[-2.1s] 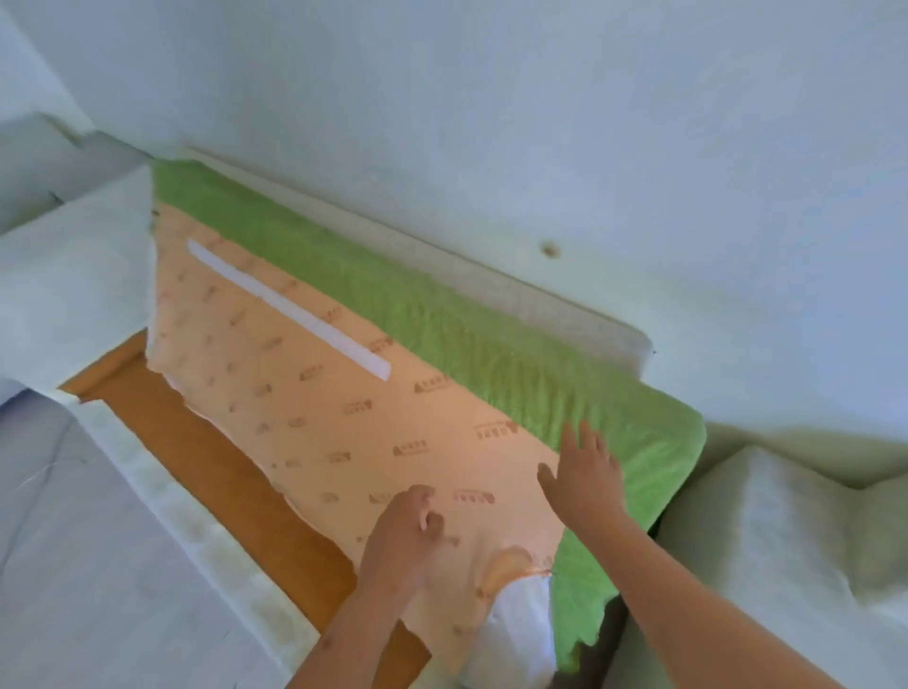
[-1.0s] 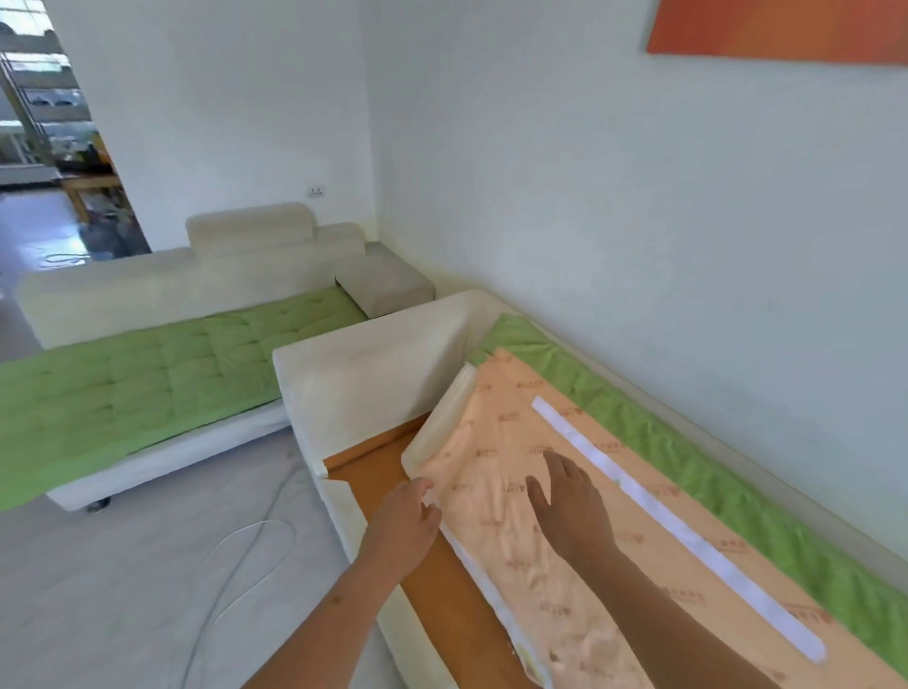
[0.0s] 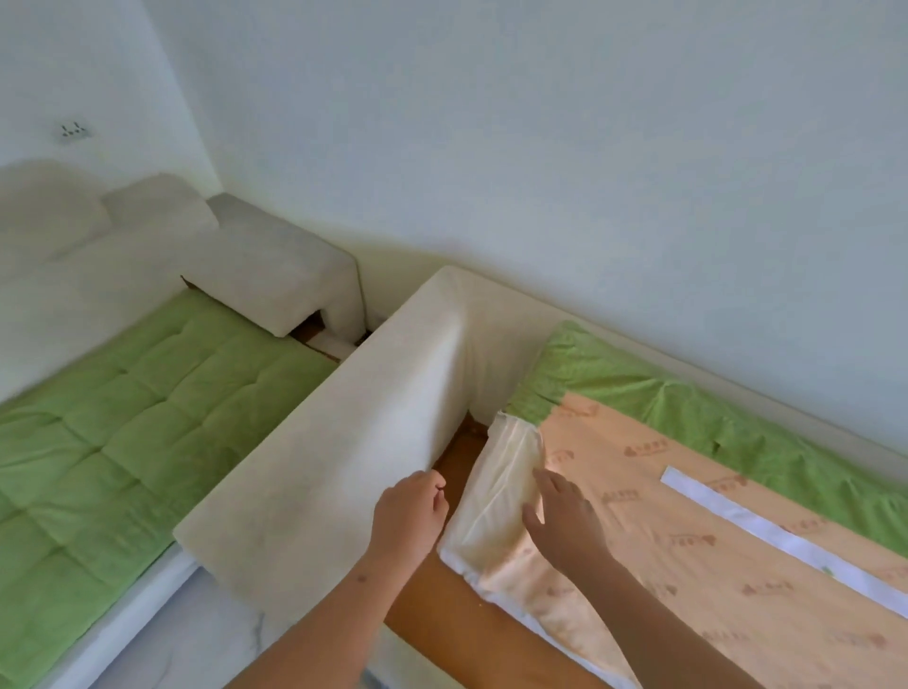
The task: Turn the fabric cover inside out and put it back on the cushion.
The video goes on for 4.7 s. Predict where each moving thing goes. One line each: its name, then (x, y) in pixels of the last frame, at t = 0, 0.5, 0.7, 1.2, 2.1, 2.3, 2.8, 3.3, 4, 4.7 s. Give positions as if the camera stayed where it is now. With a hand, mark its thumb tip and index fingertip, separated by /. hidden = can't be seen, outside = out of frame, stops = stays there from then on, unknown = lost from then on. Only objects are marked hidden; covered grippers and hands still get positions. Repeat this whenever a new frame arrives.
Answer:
long sofa cushion with green fabric cover: (717, 547) (717, 547) (717, 547) (577, 452) (565, 482) (584, 486) (582, 472) (594, 497) (581, 494) (579, 500)
left hand: (442, 488)/(444, 478) (462, 427)/(464, 419) (479, 424)/(481, 400) (477, 459)/(484, 464) (459, 494)/(465, 489) (458, 517)/(464, 505) (474, 493)/(462, 491) (489, 482)/(478, 487) (497, 493)/(491, 485) (497, 488)/(495, 492)
right hand: (524, 499)/(536, 464) (504, 457)/(507, 429) (502, 431)/(498, 418) (475, 455)/(477, 453) (460, 488)/(460, 488) (454, 514)/(459, 503) (499, 491)/(519, 492) (550, 526)/(542, 520) (523, 484)/(545, 494) (505, 507)/(505, 515)

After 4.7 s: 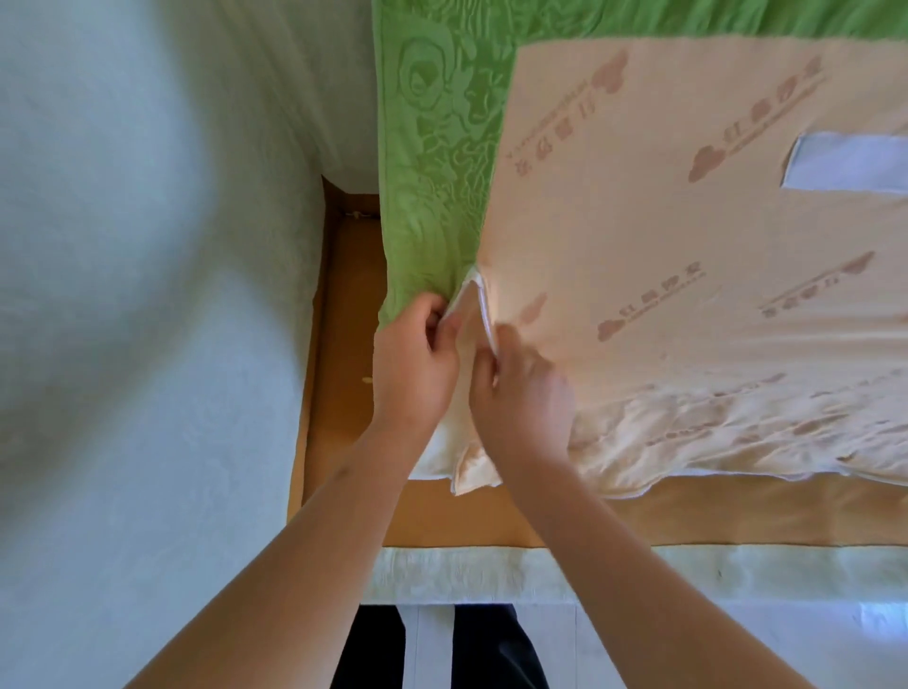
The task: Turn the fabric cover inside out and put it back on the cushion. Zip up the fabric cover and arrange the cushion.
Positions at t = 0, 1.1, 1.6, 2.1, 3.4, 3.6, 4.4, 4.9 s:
long sofa cushion with green fabric cover: (660, 249) (566, 215) (583, 292) (676, 231) hidden hidden hidden hidden
left hand: (452, 311)/(452, 318) (355, 312)/(366, 309) (384, 395)/(397, 404) outside unknown
right hand: (490, 342)/(496, 358) (456, 321)/(482, 372) (451, 479)/(480, 548) (452, 316)/(476, 342) unknown

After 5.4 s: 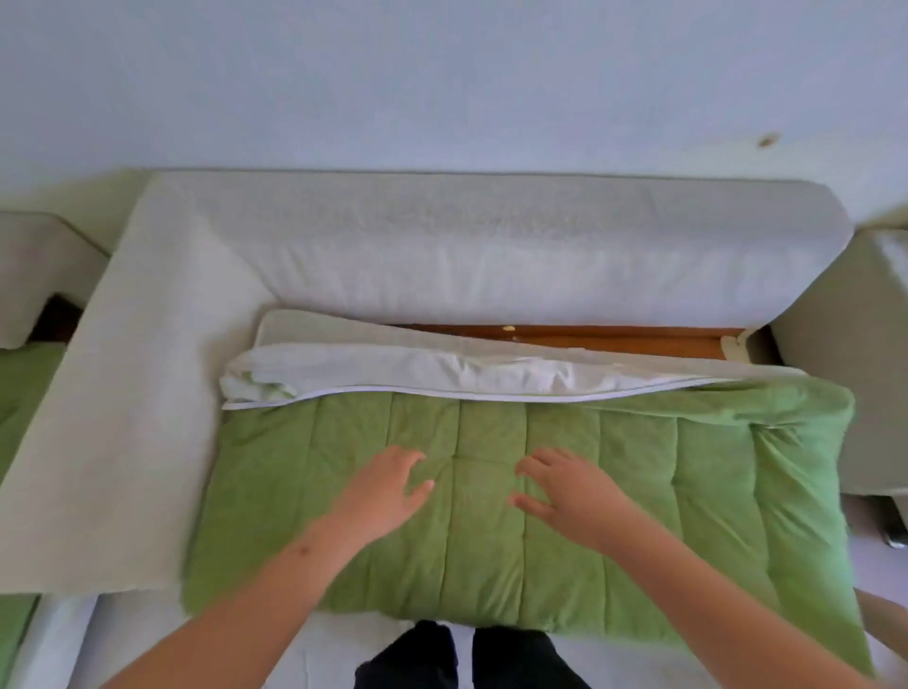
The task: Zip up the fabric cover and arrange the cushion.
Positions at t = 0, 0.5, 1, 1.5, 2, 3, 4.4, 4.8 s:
long sofa cushion with green fabric cover: (525, 490) (525, 490) (525, 490) (525, 490) (347, 414) (339, 404) (303, 332) (294, 403)
left hand: (434, 478)/(425, 453) (306, 445)/(294, 397) (201, 470)/(194, 425) (261, 438)/(273, 425) (291, 367)/(279, 354) (292, 339)/(295, 340) (286, 291)/(288, 294) (280, 333)/(273, 347)
right hand: (510, 492)/(513, 466) (437, 447)/(440, 403) (309, 446)/(310, 418) (309, 430)/(312, 431) (303, 354)/(309, 350) (294, 334)/(310, 333) (261, 253)/(285, 273) (261, 323)/(288, 342)

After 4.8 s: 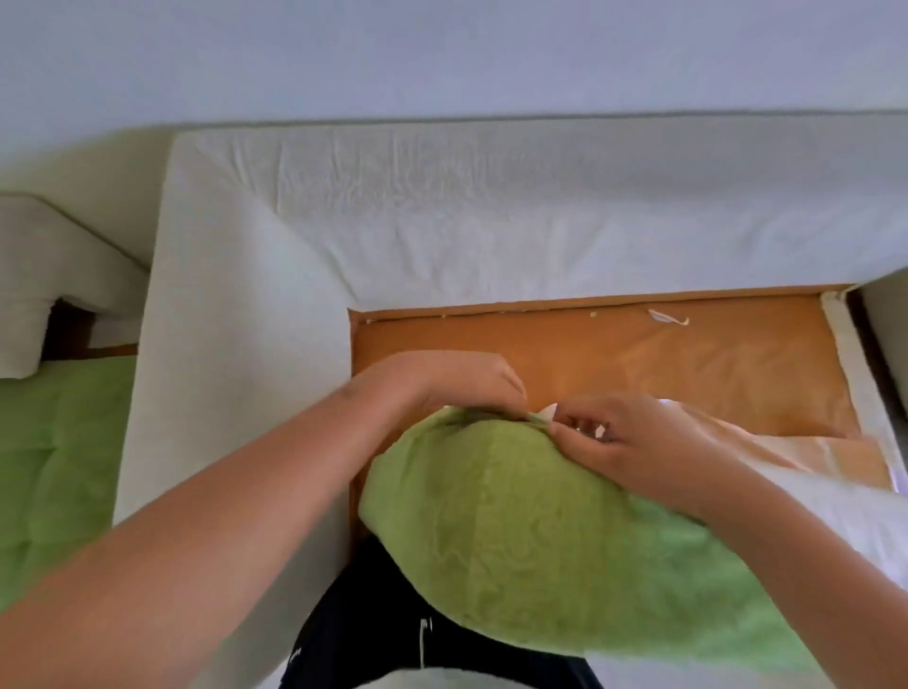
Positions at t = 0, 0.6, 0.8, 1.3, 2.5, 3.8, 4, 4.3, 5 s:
long sofa cushion with green fabric cover: (638, 554) (673, 653) (673, 663) (815, 633) (833, 606) outside outside outside outside
left hand: (524, 413)/(514, 432) (438, 490)/(445, 462) (451, 454)/(455, 449) (562, 356)/(547, 356) (643, 479)/(620, 484) outside outside outside outside
right hand: (549, 426)/(572, 441) (465, 487)/(481, 530) (486, 454)/(493, 488) (737, 599)/(772, 583) (838, 589)/(841, 602) outside outside outside outside

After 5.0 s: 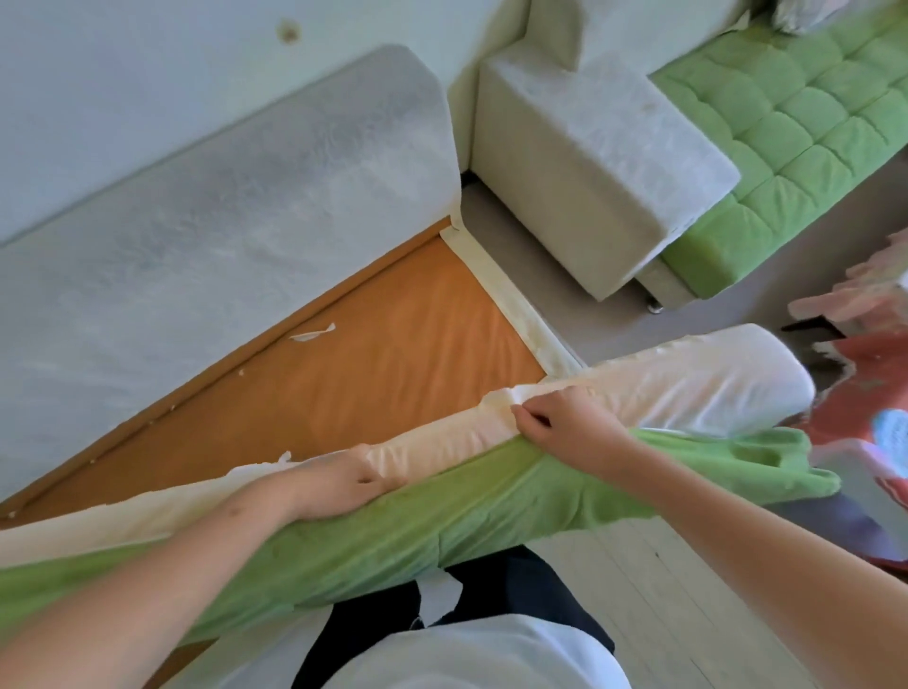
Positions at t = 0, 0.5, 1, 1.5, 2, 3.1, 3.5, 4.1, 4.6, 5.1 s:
long sofa cushion with green fabric cover: (447, 490) (295, 454) (377, 351) (428, 298) (509, 278) (570, 291) (544, 341) (471, 427) (390, 501) (297, 492)
left hand: (404, 476)/(374, 498) (114, 439)/(174, 465) (423, 341)/(400, 331) (451, 248)/(394, 295) (644, 169)/(628, 170) (639, 226)/(608, 249) (583, 281)/(570, 305) (476, 403)/(448, 421) (328, 561)/(304, 546) (197, 557)/(171, 578)
right hand: (520, 408)/(560, 429) (278, 322)/(336, 352) (433, 322)/(464, 309) (596, 205)/(621, 233) (645, 182)/(663, 222) (567, 188)/(606, 212) (609, 217)/(607, 226) (547, 399)/(526, 352) (501, 395)/(508, 391) (392, 421)/(395, 384)

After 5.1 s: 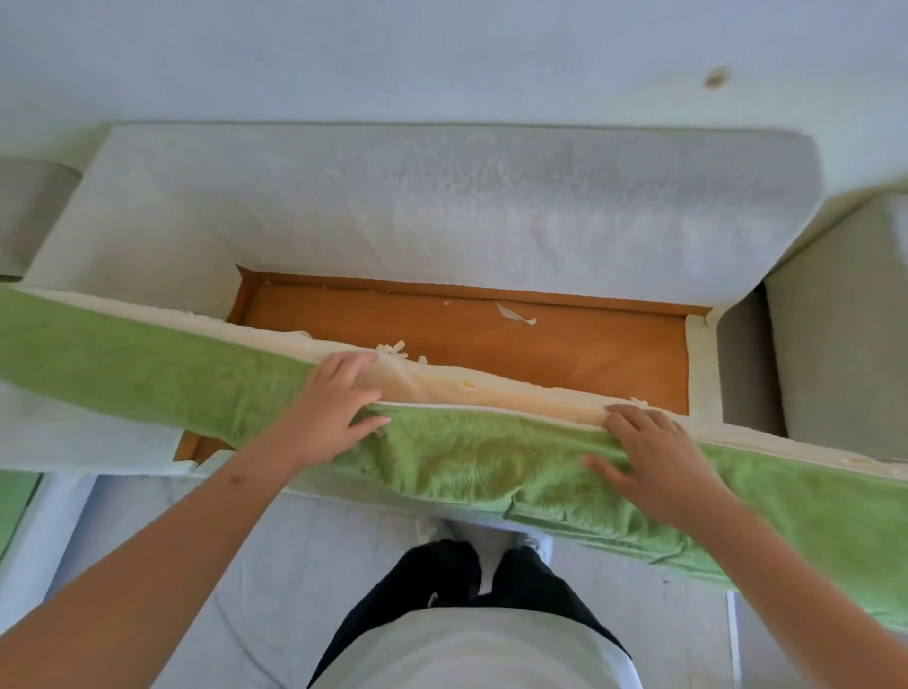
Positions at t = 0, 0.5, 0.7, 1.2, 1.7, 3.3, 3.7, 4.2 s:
long sofa cushion with green fabric cover: (475, 440) (358, 428) (336, 440) (301, 451) (362, 453) (332, 459) (347, 444) (326, 345)
left hand: (389, 422)/(367, 421) (371, 395)/(352, 393) (315, 423)/(303, 407) (282, 433)/(278, 427) (350, 373)/(349, 378) (243, 415)/(226, 411) (262, 435)/(253, 411) (245, 249)/(232, 278)
right hand: (584, 456)/(600, 427) (457, 422)/(478, 428) (425, 454)/(440, 449) (344, 457)/(375, 455) (444, 378)/(448, 385) (469, 477)/(503, 478) (456, 470)/(497, 480) (459, 310)/(503, 319)

